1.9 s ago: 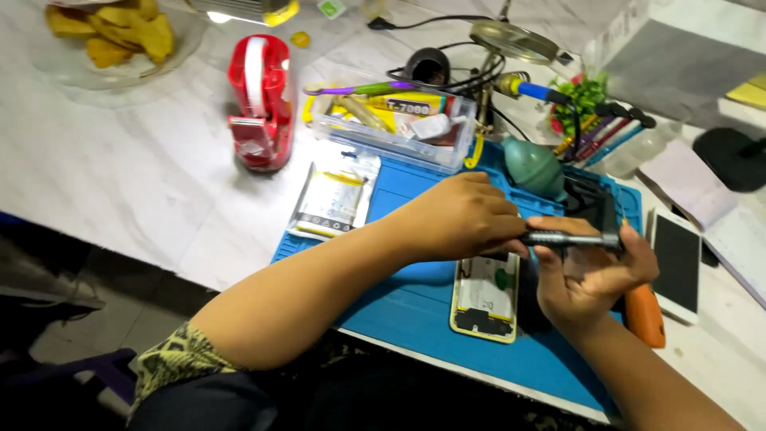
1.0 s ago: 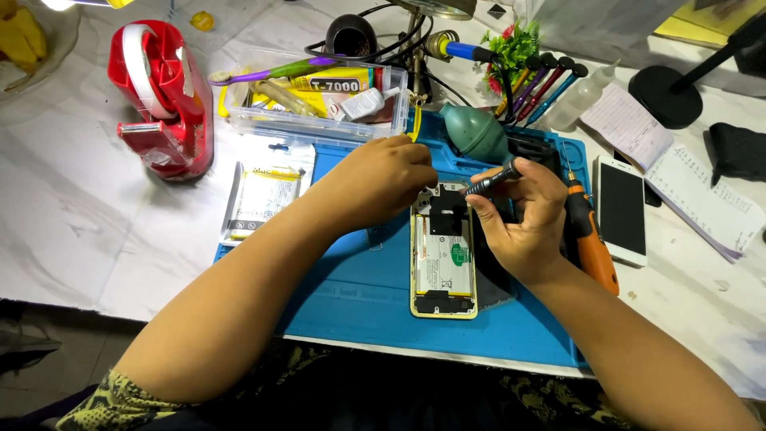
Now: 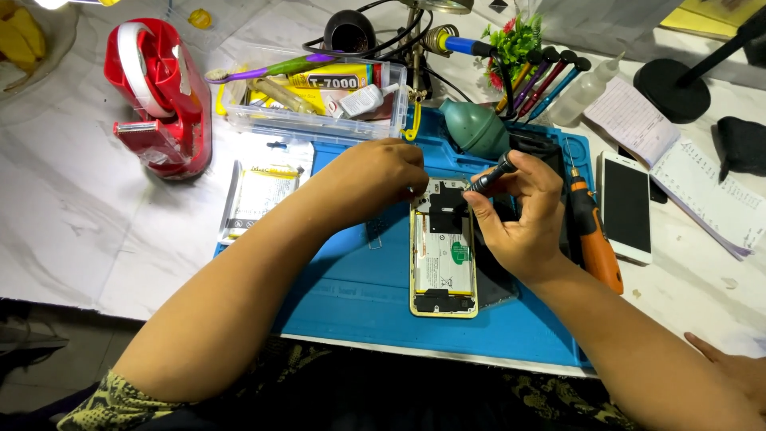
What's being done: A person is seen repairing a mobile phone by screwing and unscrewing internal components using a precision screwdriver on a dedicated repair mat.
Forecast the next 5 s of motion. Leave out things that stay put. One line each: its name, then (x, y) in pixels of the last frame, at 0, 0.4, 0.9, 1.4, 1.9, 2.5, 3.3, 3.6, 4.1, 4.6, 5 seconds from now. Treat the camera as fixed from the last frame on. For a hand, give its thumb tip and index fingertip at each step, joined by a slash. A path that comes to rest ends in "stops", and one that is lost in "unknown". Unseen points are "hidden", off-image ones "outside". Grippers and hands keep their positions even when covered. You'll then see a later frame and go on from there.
dark gray precision screwdriver: (486, 178) (458, 218) (439, 252) (438, 255) (439, 267) (428, 273) (432, 273) (426, 271) (436, 254) (472, 198) (480, 199)
left hand: (405, 194)/(417, 192) (416, 230)/(419, 193) (417, 231)/(418, 192) (417, 230)/(422, 189) (420, 230)/(423, 188) (419, 229)/(427, 188) (418, 226)/(425, 190) (418, 225)/(423, 192) (413, 213)/(427, 200) (425, 264)/(421, 250) (403, 213)/(411, 210)
right hand: (473, 190)/(518, 151) (448, 235)/(481, 178) (435, 279)/(439, 213) (436, 277)/(437, 215) (437, 286)/(432, 240) (435, 290)/(420, 247) (436, 297)/(431, 245) (431, 296)/(419, 246) (438, 277)/(442, 217) (462, 230)/(513, 173) (469, 227)/(529, 175)

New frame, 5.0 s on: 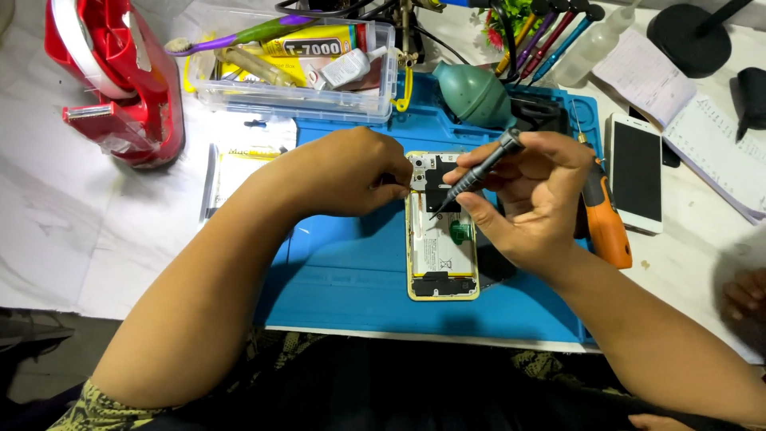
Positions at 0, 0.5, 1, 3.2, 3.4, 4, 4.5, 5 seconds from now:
dark gray precision screwdriver: (473, 177) (473, 176) (487, 170) (449, 329) (507, 389) (474, 386) (447, 384) (465, 218)
left hand: (391, 194)/(400, 190) (367, 199)/(374, 204) (366, 202)/(368, 205) (489, 299)/(463, 295) (555, 370)/(500, 334) (595, 410)/outside (497, 355)/(448, 308) (470, 215)/(444, 203)
right hand: (462, 207)/(527, 147) (455, 210)/(509, 154) (466, 201)/(541, 149) outside outside (694, 339)/(702, 340) (564, 327)/(564, 320) (533, 310)/(529, 299)

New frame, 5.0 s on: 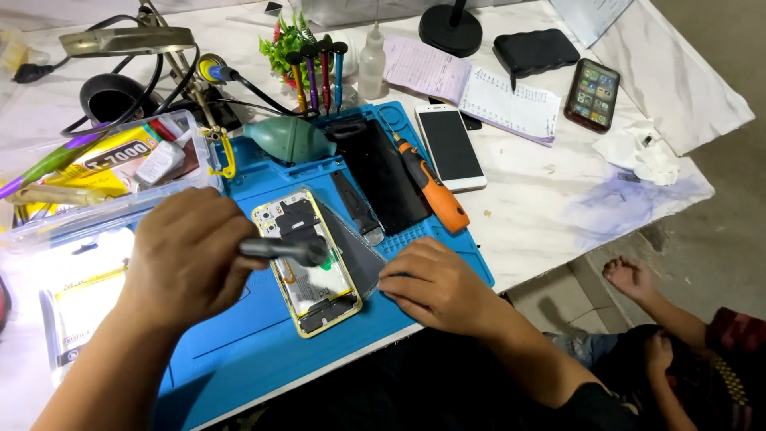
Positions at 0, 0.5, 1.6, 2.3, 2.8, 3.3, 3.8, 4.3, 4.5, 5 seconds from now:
dark gray precision screwdriver: (273, 249) (339, 282) (273, 257) (264, 245) (258, 244) (261, 246) (264, 246) (265, 246) (265, 247) (271, 250)
dark-cased smartphone with lit screen: (592, 95) (592, 95) (572, 85) (581, 88) (583, 94) (580, 92) (583, 91) (597, 70) (604, 61) (603, 62)
left hand: (271, 246)/(250, 244) (330, 280)/(301, 265) (263, 258)/(247, 242) (260, 241)/(253, 232) (256, 241)/(249, 233) (256, 243)/(249, 234) (259, 245)/(251, 233) (261, 245)/(251, 232) (263, 245)/(253, 232) (267, 247)/(257, 233)
right hand: (391, 295)/(382, 287) (378, 302)/(378, 250) (551, 106)/(614, 58) (609, 78)/(615, 87) (578, 86)/(601, 104) (607, 77)/(608, 93) (598, 70)/(612, 94) (626, 75)/(617, 68) (630, 69)/(623, 64) (635, 69)/(627, 67)

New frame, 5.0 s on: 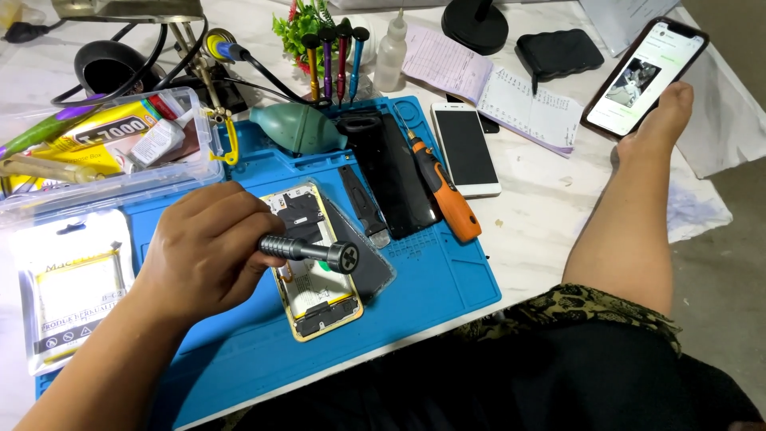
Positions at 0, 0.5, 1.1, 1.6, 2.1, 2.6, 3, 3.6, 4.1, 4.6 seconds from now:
dark gray precision screwdriver: (293, 249) (295, 252) (304, 254) (323, 217) (316, 213) (257, 207) (213, 201) (207, 201) stops
dark-cased smartphone with lit screen: (643, 79) (641, 79) (640, 85) (690, 52) (675, 12) outside outside stops
left hand: (290, 246)/(279, 230) (290, 246)/(277, 231) (297, 249)/(283, 230) (298, 239)/(317, 189) (289, 219)/(294, 203) (226, 172)/(215, 137) (187, 152)/(186, 119) (178, 149)/(175, 115) stops
right hand: (675, 89)/(668, 87) (646, 103)/(660, 84) (680, 90)/(661, 78) (718, 71)/(694, 42) (622, 58)/(702, 25) (589, 50)/outside (585, 60)/outside (586, 57)/outside (594, 68)/outside (597, 68)/outside

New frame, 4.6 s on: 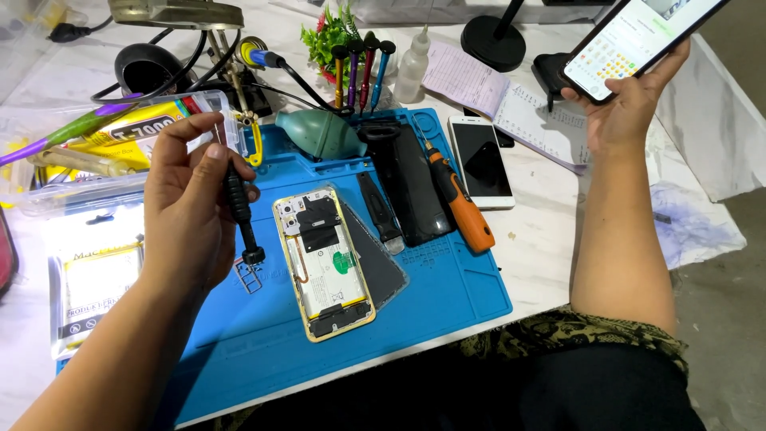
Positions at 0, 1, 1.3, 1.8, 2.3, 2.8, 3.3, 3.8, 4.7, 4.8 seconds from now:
dark gray precision screwdriver: (237, 195) (236, 197) (234, 197) (234, 197) (234, 198) (233, 196) (235, 196) (266, 195) (325, 251) (317, 260)
dark-cased smartphone with lit screen: (640, 32) (640, 34) (641, 35) (638, 36) (639, 37) (664, 44) (630, 122) (623, 125) (570, 144) (570, 144)
left hand: (216, 147)/(216, 115) (214, 148)/(216, 118) (213, 148)/(214, 117) (214, 148)/(216, 118) (214, 148)/(217, 118) (212, 145)/(218, 118) (211, 145)/(218, 123) (225, 157)/(229, 127) (284, 202)/(302, 199) (275, 189)/(281, 185)
right hand: (611, 95)/(685, 27) (614, 95)/(683, 31) (614, 84)/(681, 31) (621, 80)/(678, 31) (640, 70)/(679, 32) (607, 105)/(691, 56) (686, 107)/(620, 133) (648, 67)/(678, 45) (333, 257)/(351, 254) (324, 271)/(328, 265)

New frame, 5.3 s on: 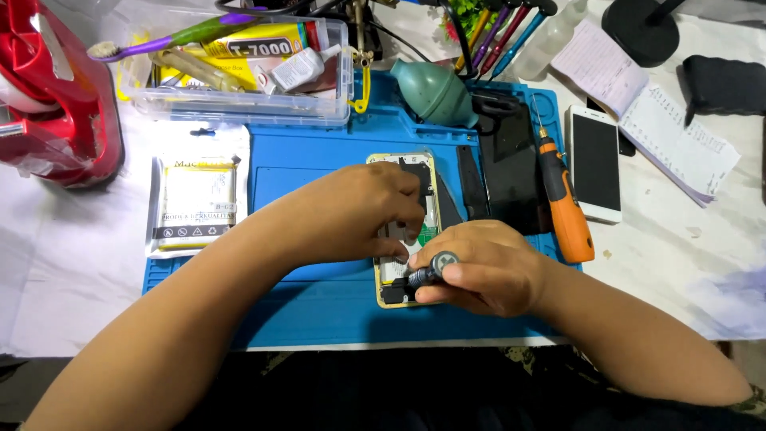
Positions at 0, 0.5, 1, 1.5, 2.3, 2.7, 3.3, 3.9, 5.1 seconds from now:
dark gray precision screwdriver: (425, 274) (410, 278) (397, 281) (389, 292) (386, 289) (383, 274) (386, 275) (561, 330) (460, 301)
left hand: (402, 252)/(405, 235) (385, 278)/(381, 248) (377, 277)/(375, 250) (376, 264)/(376, 244) (376, 254)/(374, 241) (371, 254)/(379, 249) (374, 253)/(383, 248) (395, 325)/(400, 314) (386, 318)/(391, 301)
right hand: (417, 294)/(437, 272) (406, 293)/(421, 276) (399, 291)/(406, 281) (385, 316)/(390, 295) (391, 301)/(382, 290) (381, 292)/(380, 265) (381, 293)/(385, 264) (525, 328)/(622, 350) (442, 305)/(497, 303)

